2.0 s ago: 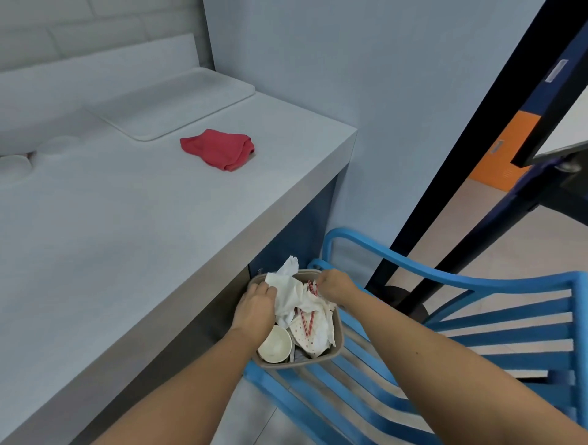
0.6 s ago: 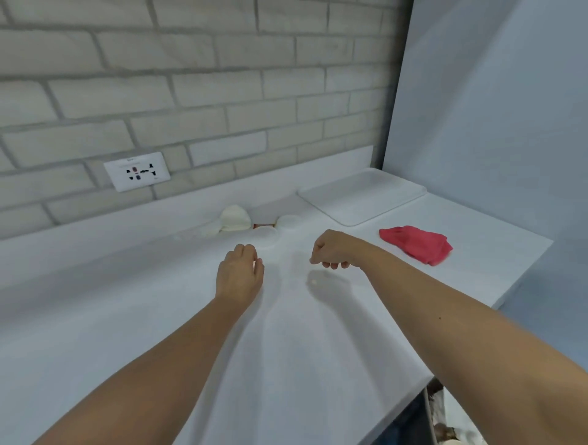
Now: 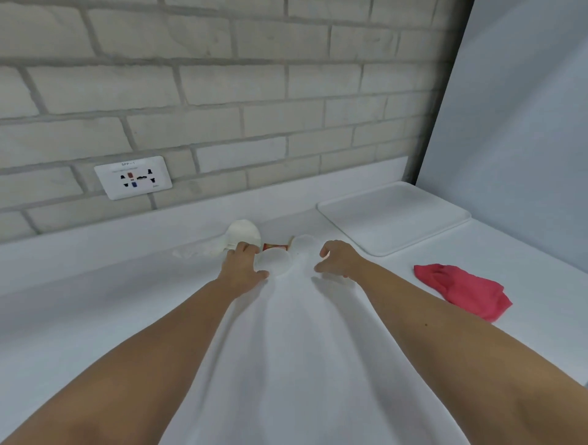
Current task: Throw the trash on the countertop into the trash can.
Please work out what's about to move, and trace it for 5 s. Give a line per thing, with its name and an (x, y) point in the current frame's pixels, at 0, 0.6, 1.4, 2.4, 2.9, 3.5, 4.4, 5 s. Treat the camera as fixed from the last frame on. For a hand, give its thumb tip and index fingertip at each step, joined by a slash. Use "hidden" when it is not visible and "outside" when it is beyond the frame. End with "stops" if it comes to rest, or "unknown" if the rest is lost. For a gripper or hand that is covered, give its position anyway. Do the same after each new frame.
white plastic lid: (273, 262) (277, 263) (265, 254) (233, 269) (277, 278) (465, 346) hidden hidden
white plastic lid: (305, 247) (304, 240) (292, 247) (241, 267) (287, 284) (491, 358) outside outside
wooden stir stick: (290, 242) (290, 242) (290, 242) (279, 262) (342, 316) (526, 371) outside outside
left hand: (267, 272)/(257, 249) (286, 263)/(278, 235) (263, 244)/(266, 247) (233, 262)/(230, 258) (277, 279)/(278, 269) (484, 349)/(478, 339) outside outside
right hand: (317, 268)/(320, 261) (299, 253)/(305, 227) (293, 241)/(291, 239) (291, 273)/(289, 268) (330, 289)/(330, 295) (494, 367)/(480, 357) outside outside

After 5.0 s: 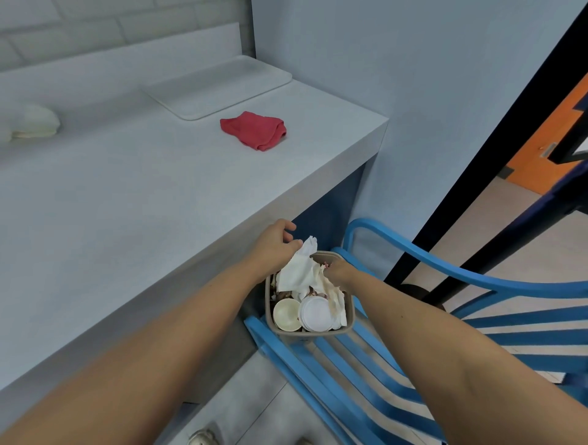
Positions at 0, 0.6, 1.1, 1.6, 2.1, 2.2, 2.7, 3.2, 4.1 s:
cream paper coffee filter: (35, 121) (35, 121) (35, 121) (35, 121) (35, 121) (35, 121) (37, 121) (29, 120) (165, 123)
crumpled white tissue: outside outside outside outside outside outside outside outside (125, 100)
left hand: (300, 238)/(296, 226) (266, 188)/(269, 201) (118, 138)/(129, 164) outside outside outside (2, 138)/(11, 136) outside (114, 97)/(131, 98)
right hand: (323, 271)/(320, 276) (280, 222)/(286, 229) (146, 160)/(159, 169) (28, 151)/(33, 152) (47, 148)/(49, 143) (51, 149)/(52, 142) (37, 127)/(73, 114) (56, 120)/(48, 119) (185, 113)/(189, 107)

